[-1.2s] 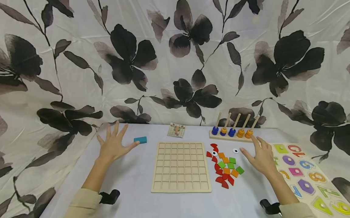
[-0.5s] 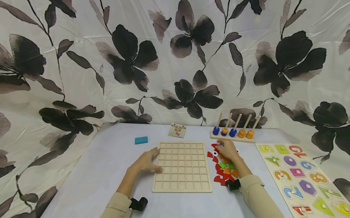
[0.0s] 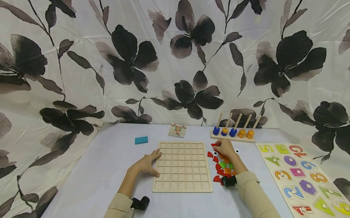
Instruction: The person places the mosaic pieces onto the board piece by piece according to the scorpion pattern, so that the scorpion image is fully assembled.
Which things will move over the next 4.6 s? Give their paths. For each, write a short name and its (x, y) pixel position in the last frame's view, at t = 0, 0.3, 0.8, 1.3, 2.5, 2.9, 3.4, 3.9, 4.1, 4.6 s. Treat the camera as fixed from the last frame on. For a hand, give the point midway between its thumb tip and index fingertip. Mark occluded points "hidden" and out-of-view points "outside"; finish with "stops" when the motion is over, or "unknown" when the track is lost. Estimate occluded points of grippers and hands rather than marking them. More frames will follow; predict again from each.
red quarter-circle mosaic piece: (214, 145) (213, 144) (203, 139) (194, 142) (193, 146) stops
right hand: (209, 145) (208, 144) (197, 138) (188, 141) (188, 145) (188, 145) (192, 144) (214, 146) (213, 148) (211, 149)

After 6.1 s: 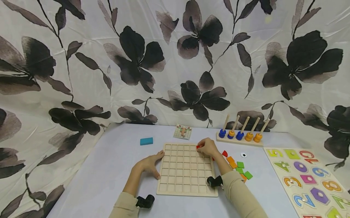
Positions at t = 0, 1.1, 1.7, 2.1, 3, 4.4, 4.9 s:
red quarter-circle mosaic piece: (225, 154) (225, 154) (225, 154) (225, 154) (225, 154) (216, 146) (206, 148)
right hand: (192, 147) (195, 141) (194, 144) (194, 146) (220, 149) (207, 145) (200, 147)

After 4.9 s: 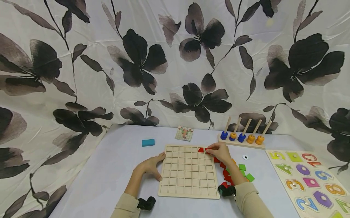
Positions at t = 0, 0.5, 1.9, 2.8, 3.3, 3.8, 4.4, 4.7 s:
right hand: (202, 148) (203, 147) (203, 147) (200, 154) (199, 154) (218, 149) (216, 162) (214, 164)

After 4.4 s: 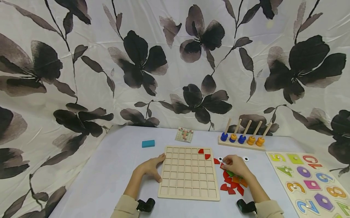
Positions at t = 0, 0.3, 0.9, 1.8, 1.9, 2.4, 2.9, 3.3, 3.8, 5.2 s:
green square mosaic piece: (230, 173) (230, 173) (230, 173) (230, 172) (230, 172) (229, 171) (223, 161) (206, 154) (201, 154) (201, 157)
right hand: (216, 164) (214, 165) (231, 163) (222, 171) (223, 171) (223, 170) (218, 159) (202, 151) (196, 151) (228, 159)

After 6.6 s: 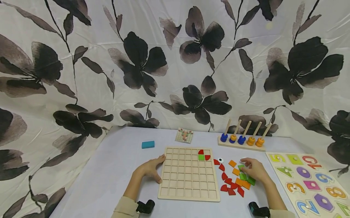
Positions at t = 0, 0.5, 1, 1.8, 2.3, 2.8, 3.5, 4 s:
red quarter-circle mosaic piece: (221, 168) (221, 168) (221, 164) (197, 154) (194, 156) stops
right hand: (233, 164) (215, 166) (214, 164) (192, 151) (189, 154) (190, 158) (209, 153) (214, 159)

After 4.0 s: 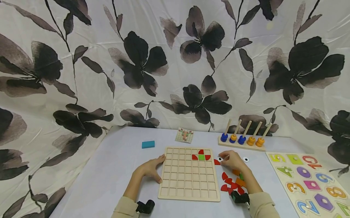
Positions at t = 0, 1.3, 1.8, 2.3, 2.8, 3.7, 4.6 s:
right hand: (214, 159) (222, 160) (215, 163) (210, 162) (210, 163) (232, 164) (224, 163)

